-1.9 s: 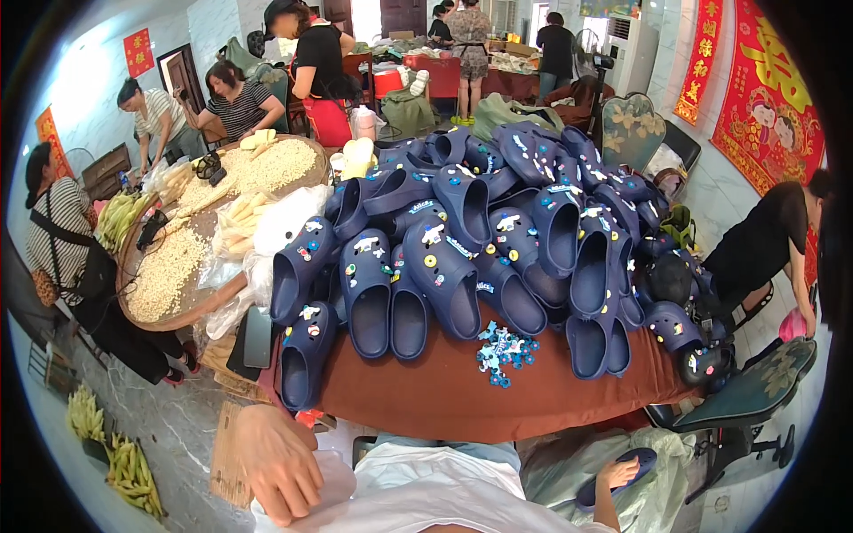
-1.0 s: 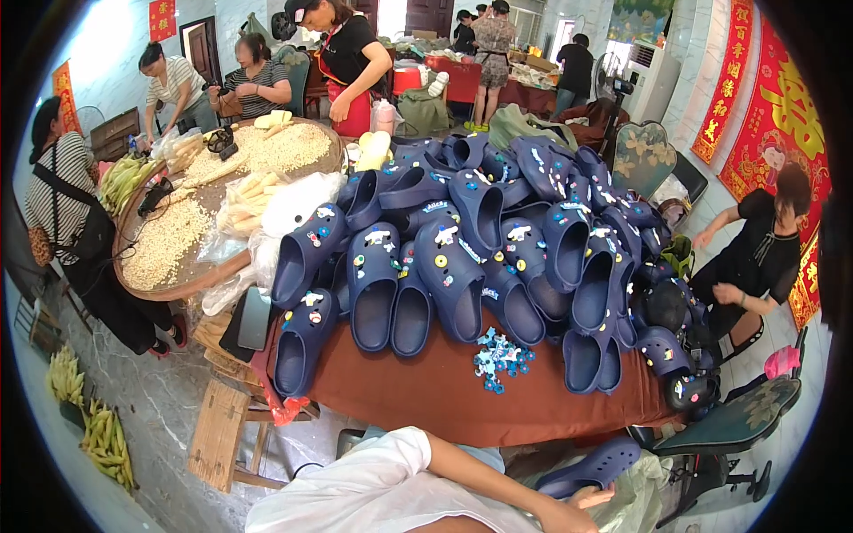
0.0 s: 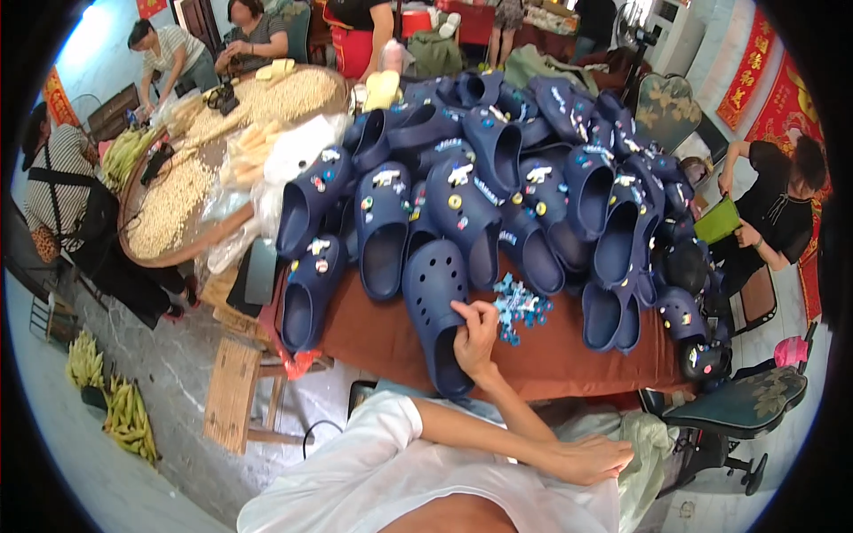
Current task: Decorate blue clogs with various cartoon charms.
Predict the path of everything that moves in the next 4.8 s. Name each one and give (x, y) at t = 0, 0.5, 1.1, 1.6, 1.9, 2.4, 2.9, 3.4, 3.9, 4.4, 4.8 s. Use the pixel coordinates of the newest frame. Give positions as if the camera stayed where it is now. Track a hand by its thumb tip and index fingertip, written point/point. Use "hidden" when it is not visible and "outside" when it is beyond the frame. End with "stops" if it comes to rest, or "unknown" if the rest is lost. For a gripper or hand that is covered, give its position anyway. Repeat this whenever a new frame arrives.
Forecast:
navy clog (blue flower design): (439, 313) (440, 311) (426, 315) (423, 326) (418, 324) (441, 339) (441, 338) (438, 343) (437, 351) stops
blue Alice banner charm: hidden hidden hidden hidden hidden hidden (515, 308) (471, 297) (471, 312) (484, 330) (476, 327)
left hand: (613, 474)/(611, 467) (579, 459)/(577, 453) (442, 361)/(443, 360) (438, 347)/(439, 344) (427, 338)/(430, 334) (446, 353)/(445, 343) (445, 351)/(449, 339) (458, 357)/(457, 355) (463, 368)/(464, 365) (462, 378)/(460, 371) (456, 376)/(457, 369)
right hand: (467, 321)/(457, 302) (461, 321)/(451, 308) (438, 339)/(444, 314) (436, 369)/(453, 336) (433, 372)/(447, 342) (508, 319)/(512, 310) (505, 318)/(513, 312) (480, 309)/(481, 299) (482, 319)/(480, 311) (485, 335)/(489, 312) (478, 332)/(478, 311)

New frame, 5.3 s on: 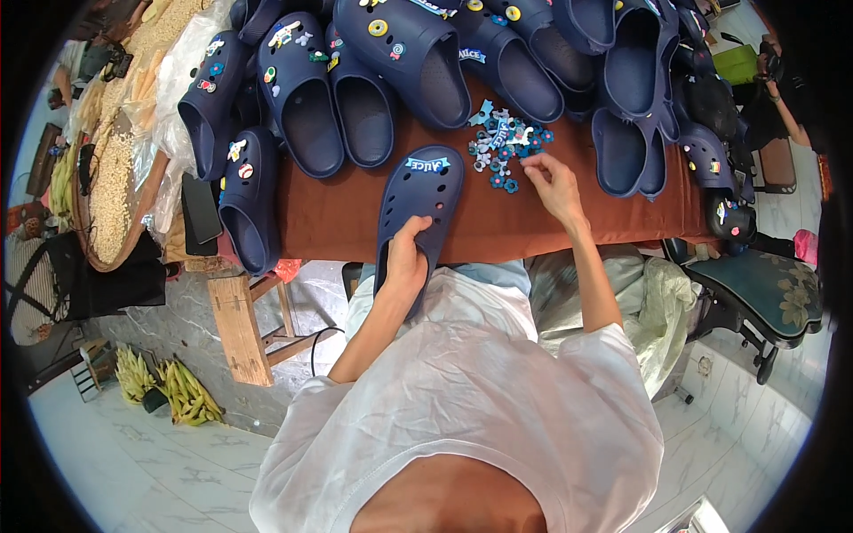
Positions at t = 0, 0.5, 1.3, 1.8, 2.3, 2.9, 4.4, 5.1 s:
blue Alice banner charm: (426, 165) (428, 164) (432, 162) (445, 166) (450, 166) (441, 164) (437, 160) (435, 154)
blue flower charm: (510, 185) (502, 183) (447, 180) (459, 182) (464, 193) (457, 188) (454, 182) (450, 175)
left hand: (426, 219)/(429, 208) (431, 223)/(427, 206) (442, 226)/(439, 204) (453, 233)/(449, 222) (458, 234)/(452, 224) (450, 233)/(445, 214) (444, 215)/(449, 218) (447, 206)/(444, 204)
right hand: (525, 170)/(524, 164) (503, 193)/(512, 186) (455, 187)/(456, 180) (459, 187)/(465, 180) (464, 192)/(474, 182) (454, 187)/(477, 170) (456, 218)/(458, 206) (458, 215)/(455, 205)

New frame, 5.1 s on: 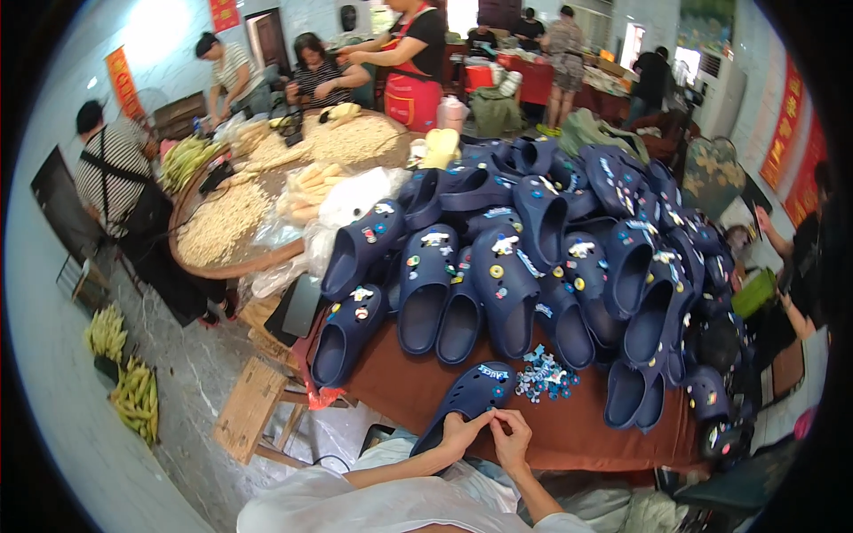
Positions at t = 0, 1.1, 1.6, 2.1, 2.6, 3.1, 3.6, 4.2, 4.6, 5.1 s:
blue Alice banner charm: (494, 373) (494, 371) (490, 378) (496, 382) (493, 381) (491, 381) (495, 382) (510, 391) (513, 393) (502, 398)
blue flower charm: (498, 392) (497, 390) (493, 398) (497, 403) (493, 403) (490, 403) (494, 404) (495, 409) (495, 413) (495, 417)
blue flower charm: (493, 410) (487, 412) (481, 420) (482, 425) (478, 425) (475, 424) (478, 425) hidden hidden hidden
small pink lollipop charm: hidden hidden hidden hidden hidden hidden (543, 394) (472, 411) (465, 409) (453, 408)
left hand: (488, 411)/(484, 411) (452, 393)/(463, 393) (447, 399)/(459, 397) (450, 401)/(458, 398) unknown
right hand: (493, 420)/(494, 412) (560, 422)/(573, 408) (562, 402)/(568, 391) (556, 387)/(564, 376) (548, 396)/(554, 384) (547, 391)/(550, 383) (538, 398)/(547, 393) (478, 410)/(476, 404) (470, 408)/(474, 404) (454, 414)/(456, 409)

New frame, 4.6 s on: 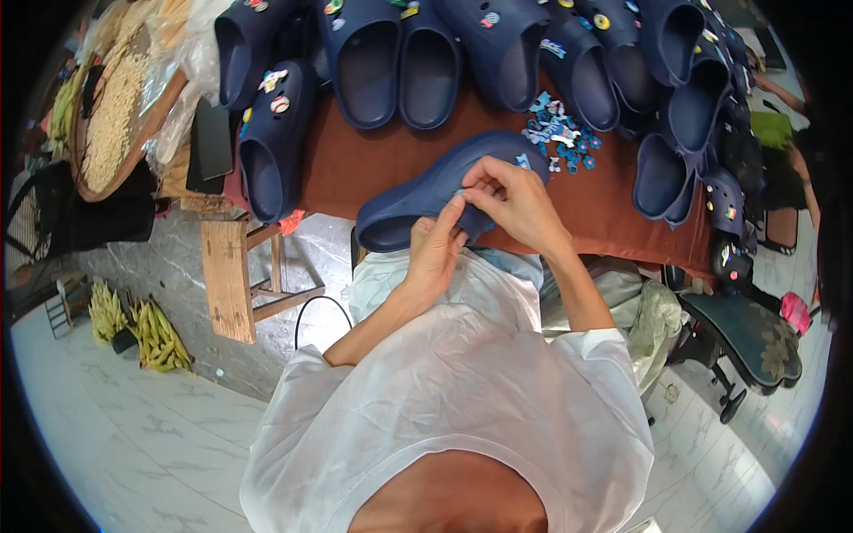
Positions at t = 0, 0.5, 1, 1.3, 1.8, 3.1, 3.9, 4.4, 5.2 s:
navy clog (blue flower design): (446, 193) (453, 186) (449, 189) (451, 189) (458, 198) (437, 204) (462, 212) (471, 214) (467, 201)
blue Alice banner charm: (524, 163) (514, 168) (501, 157) (503, 162) (522, 180) hidden hidden hidden (537, 183)
blue flower charm: (505, 190) (508, 196) (495, 190) (499, 193) (511, 210) hidden hidden (522, 233) (525, 212)
blue flower charm: hidden hidden (474, 219) (474, 222) (484, 235) hidden hidden (491, 248) (493, 232)
small pink lollipop charm: (461, 195) (443, 195) (427, 195) (425, 199) (448, 208) (465, 212) (452, 206) (460, 203) (454, 191)
pale cartoon rabbit charm: hidden (560, 163) (560, 163) (560, 163) (563, 165) (483, 181) (516, 198) (520, 203) (488, 173)
left hand: (458, 198)/(471, 195) (426, 195)/(438, 192) (421, 182)/(427, 181) (420, 185)/(428, 183) (442, 195)/(453, 191) (454, 199)/(466, 190) (454, 196)/(461, 186) (465, 196)/(468, 183) (451, 180)/(464, 176)
right hand: (468, 194)/(472, 186) (447, 206)/(448, 199) (502, 185)/(498, 177) (561, 173)/(561, 164) (557, 166)/(562, 164) (490, 196)/(493, 183) (484, 191)/(492, 179) (485, 192)/(503, 181) (539, 198)/(547, 197)

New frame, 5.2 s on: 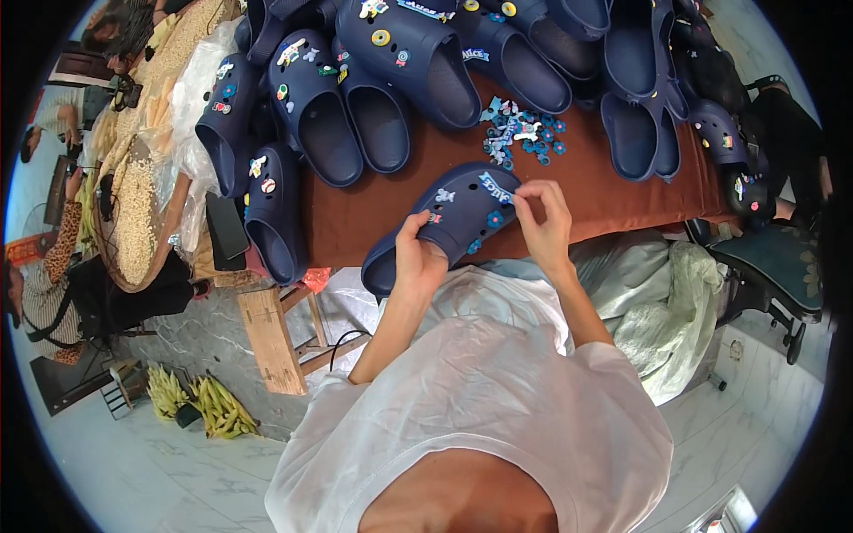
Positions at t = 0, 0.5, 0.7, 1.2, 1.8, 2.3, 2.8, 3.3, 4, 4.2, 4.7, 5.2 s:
navy clog (blue flower design): (444, 225) (441, 208) (438, 208) (435, 196) (293, 135) (274, 128) (276, 127) (279, 130) (282, 141) stops
navy clog with yellow round charm: (407, 56) (407, 56) (407, 56) (407, 56) (407, 56) (407, 56) (407, 56) (407, 56) (411, 57) (436, 92) (470, 202) (463, 209)
blue Alice banner charm: (497, 189) (468, 164) (467, 167) (445, 145) (255, 94) (234, 84) (243, 79) (240, 86) (242, 99) stops
blue flower charm: (496, 220) (476, 192) (474, 194) (460, 178) (272, 108) (244, 90) (249, 91) (243, 97) (250, 114) stops
blue flower charm: (475, 247) (463, 225) (463, 228) (456, 219) (289, 142) (255, 114) (256, 116) (253, 121) (262, 145) stops
small pink lollipop charm: (435, 219) (414, 210) (414, 213) (410, 210) hidden hidden hidden hidden hidden hidden hidden hidden
pale cartoon rabbit charm: (445, 196) (419, 188) (419, 190) (409, 180) (258, 146) hidden hidden hidden hidden hidden hidden hidden
blue Alice banner charm: (422, 9) (422, 9) (422, 9) (422, 9) (422, 9) (422, 9) (422, 9) (422, 9) (424, 10) (452, 46) (481, 157) (479, 169)
white cartoon dog charm: (373, 8) (373, 8) (373, 8) (373, 8) (373, 8) (373, 8) (373, 8) (373, 8) (378, 4) (406, 30) (451, 139) (457, 143)
left hand: (426, 210)/(441, 202) (407, 207)/(424, 195) (405, 210)/(421, 200) (395, 211)/(416, 196) (305, 168)/(284, 150) (272, 138)/(262, 127) (266, 141)/(266, 132) (292, 156)/(276, 149) (355, 192)/(329, 171) (355, 195)/(333, 174) (428, 191)/(425, 170) (451, 169)/(445, 143)
right hand: (513, 201)/(519, 198) (437, 261)/(468, 226) (434, 263)/(468, 230) (434, 266)/(450, 230) (336, 208)/(348, 166) (309, 171)/(323, 133) (405, 201)/(399, 191) (494, 141)/(492, 130) (466, 59)/(472, 56) (486, 103)/(493, 101) (507, 216)/(512, 208) (496, 171)/(502, 166)

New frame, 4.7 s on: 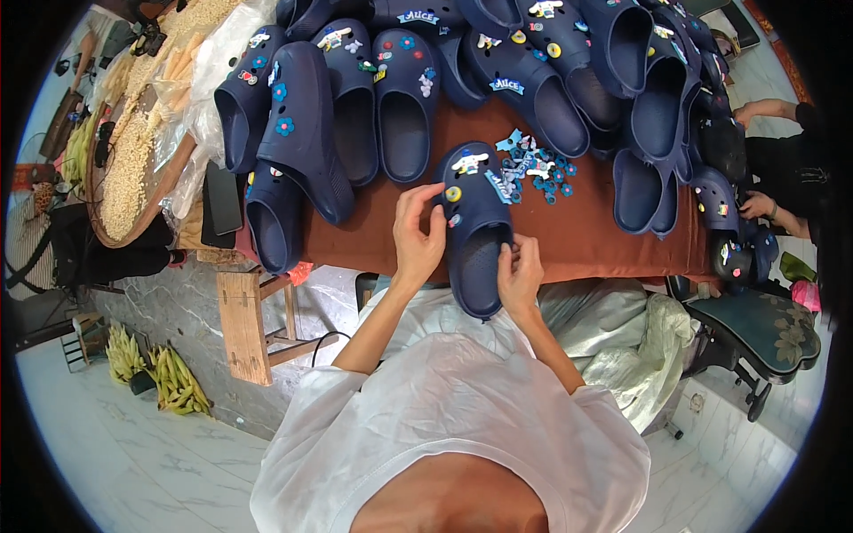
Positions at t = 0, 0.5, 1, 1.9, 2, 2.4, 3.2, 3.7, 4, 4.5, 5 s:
blue Alice banner charm: (498, 187) (495, 198) (492, 185) (527, 181) (540, 179) hidden hidden hidden hidden hidden hidden
white cartoon dog charm: (469, 163) (473, 168) (473, 168) (473, 168) (473, 168) (473, 168) (468, 170) (507, 169) (543, 171) hidden hidden
left hand: (438, 209)/(439, 188) (462, 192)/(462, 165) (477, 175)/(471, 152) (474, 175)/(467, 152) (473, 178)/(464, 153) (452, 205)/(443, 182) (450, 215)/(449, 188) (452, 213)/(451, 187) (445, 219)/(438, 197) (450, 226)/(446, 209) (451, 235)/(450, 214)
right hand: (505, 246)/(511, 239) (505, 202)/(510, 197) (484, 193)/(501, 189) (526, 187)/(526, 186) (537, 183)/(537, 183) (534, 182)/(542, 175) (457, 173)/(474, 157) (488, 161)/(504, 163) (535, 171)/(546, 172) (472, 202)/(478, 198) (479, 203)/(484, 201)

